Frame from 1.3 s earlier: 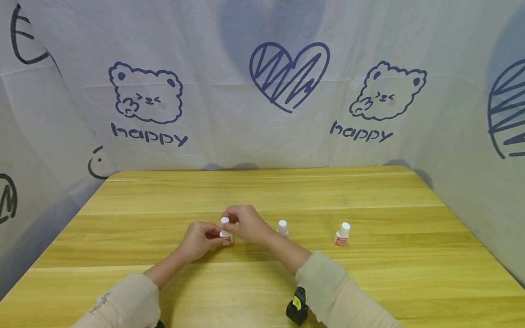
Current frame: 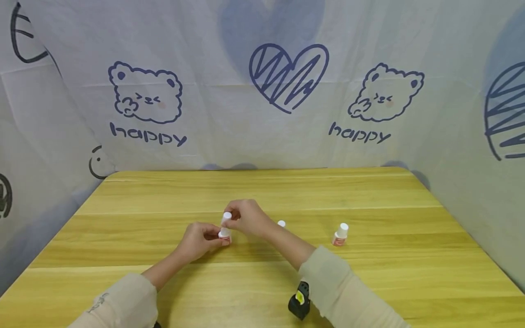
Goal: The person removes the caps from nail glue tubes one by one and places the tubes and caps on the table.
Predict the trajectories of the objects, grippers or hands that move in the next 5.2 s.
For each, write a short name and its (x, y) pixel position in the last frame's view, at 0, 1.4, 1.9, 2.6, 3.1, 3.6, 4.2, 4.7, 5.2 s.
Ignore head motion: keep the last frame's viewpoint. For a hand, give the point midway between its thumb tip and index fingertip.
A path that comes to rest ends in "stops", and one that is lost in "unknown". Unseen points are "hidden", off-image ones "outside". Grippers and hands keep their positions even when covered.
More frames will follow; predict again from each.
white nail glue cap with brush: (226, 218) (239, 226) (245, 224) (244, 227) (244, 233) stops
left hand: (228, 235) (227, 234) (228, 235) (228, 235) (228, 236) (228, 234) (227, 235) (228, 236) (225, 221)
right hand: (224, 220) (237, 226) (241, 224) (242, 225) (241, 230) (241, 231) (241, 232) (242, 231) (248, 222)

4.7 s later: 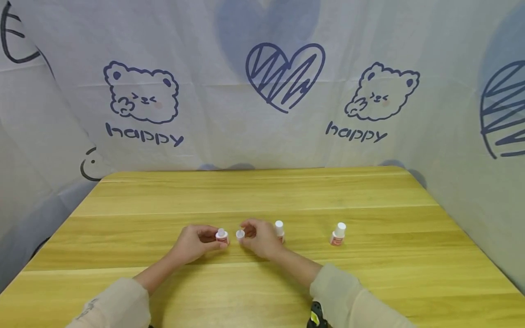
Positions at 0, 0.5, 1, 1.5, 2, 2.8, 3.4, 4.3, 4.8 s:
left hand: (225, 236) (223, 221) (227, 208) (253, 208) (266, 223) (272, 235) (276, 232) stops
right hand: (239, 231) (245, 221) (254, 206) (268, 208) (274, 214) (274, 220) stops

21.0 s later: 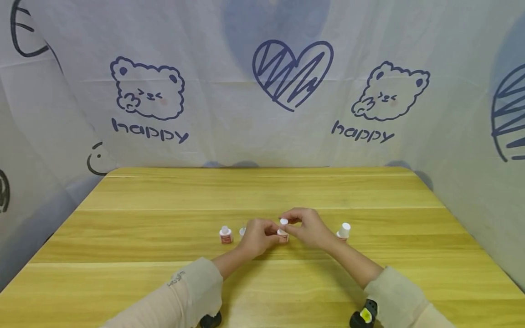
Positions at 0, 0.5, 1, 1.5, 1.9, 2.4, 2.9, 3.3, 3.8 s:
white nail glue cap with brush: (284, 223) (284, 223) (284, 222) (284, 219) (286, 219) (288, 217) (290, 218) (293, 218) (295, 220)
right hand: (278, 220) (279, 221) (278, 222) (279, 219) (280, 219) (281, 218) (285, 218) (288, 217) (291, 219)

